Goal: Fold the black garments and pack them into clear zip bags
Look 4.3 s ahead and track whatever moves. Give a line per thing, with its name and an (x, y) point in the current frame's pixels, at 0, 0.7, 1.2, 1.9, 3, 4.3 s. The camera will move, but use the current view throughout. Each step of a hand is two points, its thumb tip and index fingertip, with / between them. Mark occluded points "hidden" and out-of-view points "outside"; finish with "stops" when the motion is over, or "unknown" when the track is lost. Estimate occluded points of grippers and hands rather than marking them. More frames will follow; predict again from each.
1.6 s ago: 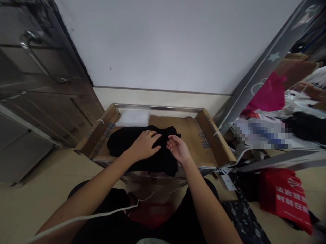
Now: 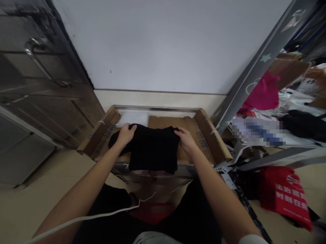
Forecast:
black garment: (152, 138) (153, 129) (157, 137) (154, 137) (143, 133) (140, 139)
left hand: (136, 125)/(133, 127) (127, 124)/(129, 120) (159, 139)/(153, 128) (123, 135)/(136, 130) (116, 140)/(121, 123) unknown
right hand: (173, 131)/(174, 129) (179, 121)/(177, 121) (175, 120)/(174, 120) (188, 119)/(186, 117) (170, 119)/(167, 118) (162, 130)/(163, 123)

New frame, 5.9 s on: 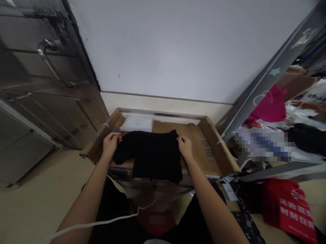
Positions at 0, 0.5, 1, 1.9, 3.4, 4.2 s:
black garment: (148, 143) (148, 143) (149, 143) (154, 146) (162, 133) (157, 149)
left hand: (119, 135)/(121, 134) (120, 135)/(121, 134) (125, 138)/(123, 140) (146, 127)/(147, 126) (147, 122)/(148, 120) (141, 151)/(140, 156)
right hand: (180, 139)/(177, 140) (179, 138)/(176, 139) (173, 140)/(171, 133) (174, 140)/(172, 136) (184, 121)/(185, 120) (189, 159)/(182, 157)

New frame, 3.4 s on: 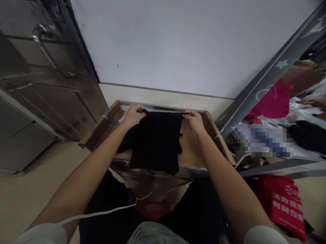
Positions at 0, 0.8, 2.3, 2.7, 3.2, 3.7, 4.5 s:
black garment: (160, 126) (155, 142) (165, 139) (166, 141) (166, 134) (172, 126) (167, 132)
clear zip bag with logo: (137, 117) (137, 117) (137, 117) (137, 117) (137, 117) (137, 117) (151, 117)
left hand: (146, 115)/(147, 113) (139, 143)/(138, 147) (177, 149)/(176, 143) (161, 138)/(157, 138) (164, 130)/(165, 126) (133, 121)/(137, 117) (152, 120)/(152, 121)
right hand: (183, 115)/(184, 114) (186, 152)/(179, 150) (179, 146)/(175, 141) (179, 143)/(176, 139) (174, 130)/(170, 129) (176, 127)/(176, 127) (167, 131)/(167, 129)

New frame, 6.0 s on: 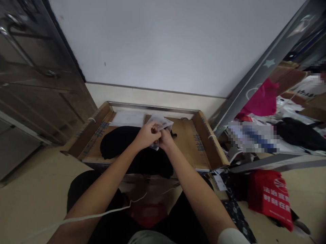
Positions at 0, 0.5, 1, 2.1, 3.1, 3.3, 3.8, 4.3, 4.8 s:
black garment: (159, 129) (158, 134) (160, 139) (158, 130) hidden hidden hidden hidden hidden
clear zip bag with logo: (159, 128) (155, 136) (160, 139) (158, 130) (150, 130) (149, 128) (150, 133) (150, 132) (179, 133)
left hand: (160, 134)/(163, 127) (152, 123)/(154, 122) (161, 139)/(164, 126) (144, 126)/(143, 125) (143, 126)/(144, 127) (133, 120)/(132, 121) (139, 126)/(138, 124) (137, 128)/(138, 126) (136, 127)/(136, 126)
right hand: (153, 125)/(154, 128) (170, 143)/(174, 116) (173, 130)/(175, 130) (176, 129)/(173, 126) (156, 128)/(154, 129) (166, 130)/(164, 132) (161, 136)/(159, 132) (152, 128)/(152, 127) (183, 126)/(186, 121)

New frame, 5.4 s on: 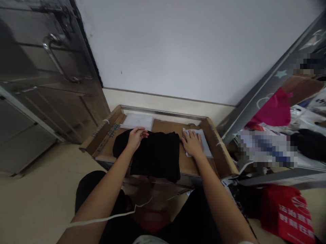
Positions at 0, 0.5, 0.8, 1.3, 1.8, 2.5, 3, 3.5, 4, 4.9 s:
black garment: (148, 144) (148, 144) (148, 144) (148, 144) (148, 144) (146, 143) (149, 142) (160, 143) (159, 143) (159, 135)
left hand: (145, 130)/(144, 129) (145, 130)/(144, 129) (145, 131)/(144, 129) (145, 131)/(145, 129) (146, 131)/(146, 130) (125, 137)/(117, 135) (129, 129)/(129, 130) (158, 141)/(157, 140) (152, 129)/(150, 127) (148, 124)/(147, 122)
right hand: (183, 138)/(184, 132) (183, 137)/(183, 133) (168, 135)/(165, 132) (186, 137)/(188, 131) (185, 140)/(187, 133) (172, 137)/(171, 130) (173, 138)/(170, 133) (175, 139)/(171, 133) (174, 139)/(172, 131) (180, 128)/(178, 126)

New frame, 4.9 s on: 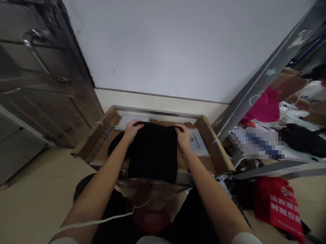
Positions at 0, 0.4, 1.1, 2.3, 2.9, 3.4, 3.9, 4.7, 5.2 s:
black garment: (156, 136) (156, 142) (149, 147) (164, 146) (164, 147) (164, 145) (163, 142) stops
clear zip bag: (132, 121) (132, 121) (132, 121) (132, 121) (132, 121) (132, 121) (132, 121) (136, 123) (148, 124)
left hand: (144, 125)/(143, 122) (138, 136)/(139, 135) (141, 144)/(135, 143) (157, 144)/(159, 142) (152, 145)/(148, 146) (155, 143)/(155, 141) (157, 142)/(161, 134) (130, 128)/(133, 128) (144, 125)/(146, 124)
right hand: (177, 128)/(175, 125) (181, 138)/(180, 137) (161, 150)/(159, 141) (183, 152)/(177, 149) (182, 152)/(177, 149) (178, 138)/(174, 135) (164, 136)/(157, 137) (165, 143)/(163, 140) (161, 143)/(163, 138)

